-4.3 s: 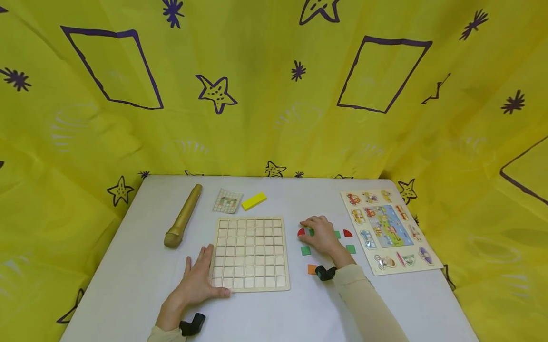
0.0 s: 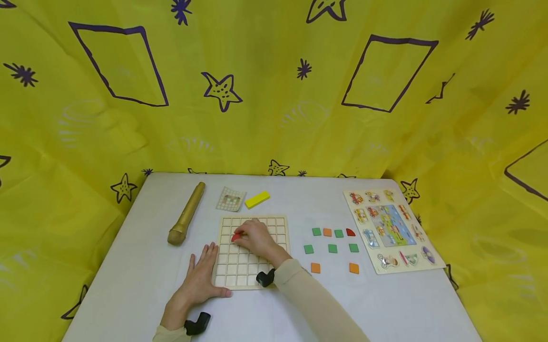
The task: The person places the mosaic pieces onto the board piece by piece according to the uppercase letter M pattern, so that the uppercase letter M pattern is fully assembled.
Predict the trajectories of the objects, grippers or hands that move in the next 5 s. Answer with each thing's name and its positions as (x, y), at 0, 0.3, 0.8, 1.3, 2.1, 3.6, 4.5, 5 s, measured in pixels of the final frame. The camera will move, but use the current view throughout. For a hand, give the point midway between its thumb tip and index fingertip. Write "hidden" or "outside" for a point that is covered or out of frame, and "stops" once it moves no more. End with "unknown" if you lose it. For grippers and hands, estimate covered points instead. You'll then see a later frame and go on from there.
right hand: (237, 238) (237, 239) (236, 238) (236, 239) (236, 239) (270, 229) (313, 225) (320, 230)

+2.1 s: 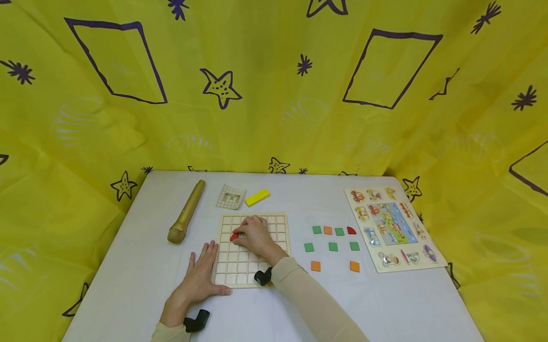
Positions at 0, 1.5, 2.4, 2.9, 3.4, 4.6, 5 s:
right hand: (236, 238) (270, 228) (313, 223) (321, 229) (321, 229) (318, 225) (315, 222)

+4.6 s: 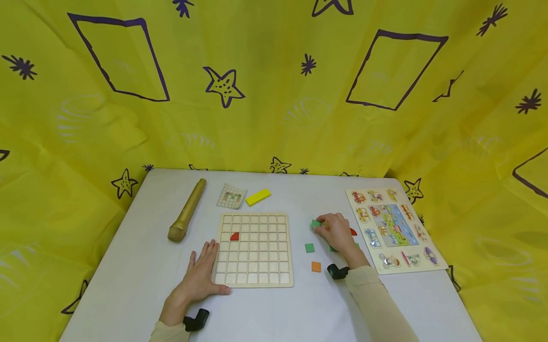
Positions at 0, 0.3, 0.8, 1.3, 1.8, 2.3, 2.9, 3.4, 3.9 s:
green square mosaic piece: (315, 224) (313, 221) (304, 220) (293, 220) (279, 221) (258, 228) (248, 233) stops
right hand: (319, 225) (316, 222) (308, 221) (297, 221) (281, 222) (262, 230) (251, 235) stops

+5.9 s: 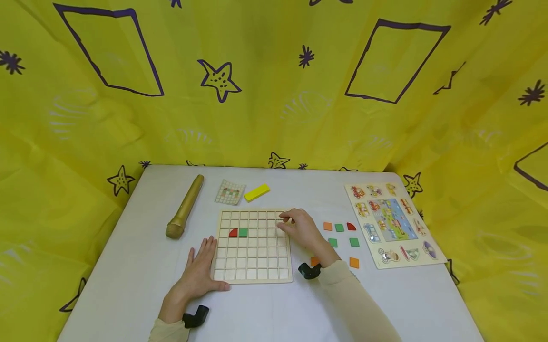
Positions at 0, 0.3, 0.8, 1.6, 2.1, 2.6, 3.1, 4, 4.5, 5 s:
orange square mosaic piece: (328, 226) hidden hidden (327, 227) (326, 226) (322, 222) (308, 217) (282, 219) (269, 223) (259, 226)
right hand: (282, 222) (297, 218) (324, 218) (332, 226) (331, 226) (325, 221) (312, 218) (285, 220) (272, 222) (261, 227)

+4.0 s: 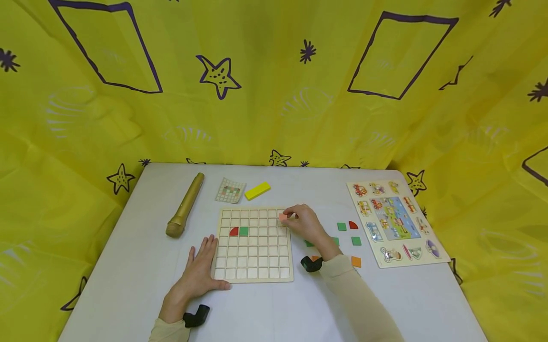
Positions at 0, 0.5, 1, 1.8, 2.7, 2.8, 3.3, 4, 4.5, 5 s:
orange square mosaic piece: (283, 218) (270, 222) (259, 225) (253, 230) stops
right hand: (286, 219) (272, 221) (262, 225) (256, 230) (256, 231) (256, 231) (256, 231) (259, 228) (273, 221) (300, 214)

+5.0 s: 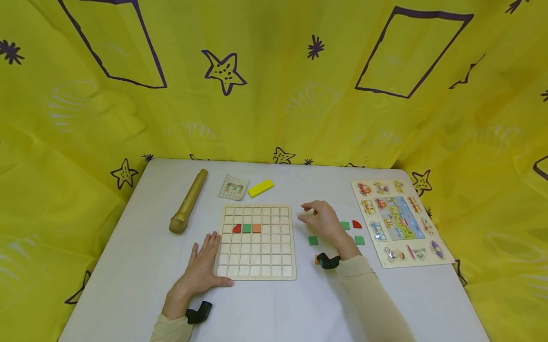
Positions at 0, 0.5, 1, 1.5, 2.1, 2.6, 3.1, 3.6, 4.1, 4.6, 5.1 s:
green square mosaic piece: (345, 225) (345, 225) (345, 225) (345, 225) (345, 224) (345, 224) (343, 223) (340, 220) (322, 212) (296, 214) (276, 222)
right hand: (304, 213) (331, 212) (348, 218) (350, 223) (348, 226) (347, 226) (347, 225) (343, 221) (324, 213) (298, 216) (278, 224)

